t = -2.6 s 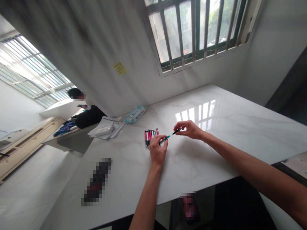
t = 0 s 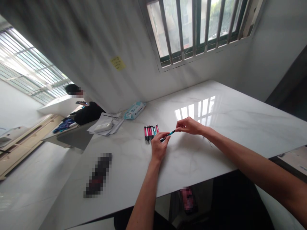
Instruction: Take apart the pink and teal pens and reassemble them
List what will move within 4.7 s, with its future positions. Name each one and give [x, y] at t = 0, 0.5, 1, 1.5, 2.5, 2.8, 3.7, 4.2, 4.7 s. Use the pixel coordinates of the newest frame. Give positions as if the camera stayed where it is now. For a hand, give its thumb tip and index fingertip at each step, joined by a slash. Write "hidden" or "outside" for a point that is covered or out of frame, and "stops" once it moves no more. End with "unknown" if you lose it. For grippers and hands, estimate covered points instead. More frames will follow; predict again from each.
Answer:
teal pen with black grip: [169, 135] [170, 134] [167, 140] [166, 139] [156, 135] [156, 133] stops
black pen top: hidden hidden [201, 130] [201, 130] [201, 130] [198, 130] [187, 128] [170, 140] [169, 139]
left hand: [169, 136]/[170, 134] [169, 136]/[170, 134] [164, 135]/[164, 132] [158, 133]/[159, 131] [148, 140]/[144, 135] [152, 139]/[147, 133] [166, 139]/[167, 138] [173, 143]/[172, 141] [170, 142]/[170, 140]
right hand: [175, 131]/[178, 131] [175, 132]/[176, 131] [171, 137]/[176, 139] [173, 140]/[173, 139] [159, 136]/[160, 133] [177, 132]/[172, 128] [190, 134]/[183, 125] [189, 130]/[186, 126] [184, 129]/[184, 127]

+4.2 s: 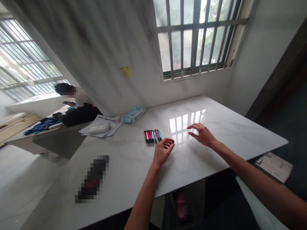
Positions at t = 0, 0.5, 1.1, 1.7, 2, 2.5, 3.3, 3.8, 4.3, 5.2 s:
teal pen barrel with black grip: [203, 138] [203, 138] [203, 138] [203, 138] [203, 138] [203, 138] [203, 138] [203, 138] [203, 138] [174, 147]
left hand: [174, 144]/[174, 143] [172, 143]/[172, 142] [171, 143]/[172, 141] [170, 143]/[171, 142] [169, 143]/[170, 141] [170, 144]/[170, 142] [171, 144]/[171, 143] [172, 142]/[170, 140] [168, 142]/[166, 140] [174, 145]/[172, 141]
right hand: [189, 134]/[186, 130] [184, 133]/[184, 131] [174, 138]/[174, 137] [173, 141]/[172, 139] [173, 141]/[173, 139] [173, 142]/[173, 140] [173, 141]/[175, 144] [173, 140]/[175, 146] [199, 139]/[194, 131] [177, 155]/[169, 135]

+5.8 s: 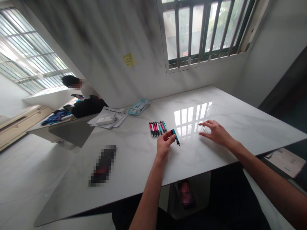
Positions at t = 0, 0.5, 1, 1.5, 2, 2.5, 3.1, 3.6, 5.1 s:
thin pen ink refill: [207, 132] [207, 132] [207, 132] [207, 132] [207, 132] [207, 132] [207, 132] [213, 130] [182, 129]
small pen spring: [205, 132] [204, 131] [190, 128] [181, 131] [181, 131] [181, 132] hidden hidden hidden
left hand: [176, 135]/[173, 131] [174, 134]/[171, 131] [177, 136]/[176, 132] stops
right hand: [200, 133]/[198, 126] [206, 131]/[205, 131] [190, 128]/[190, 123] [182, 132]/[181, 130] [182, 133]/[180, 131] [181, 133]/[180, 131] [208, 125]/[209, 124] [218, 131]/[219, 132] [205, 129]/[206, 129]

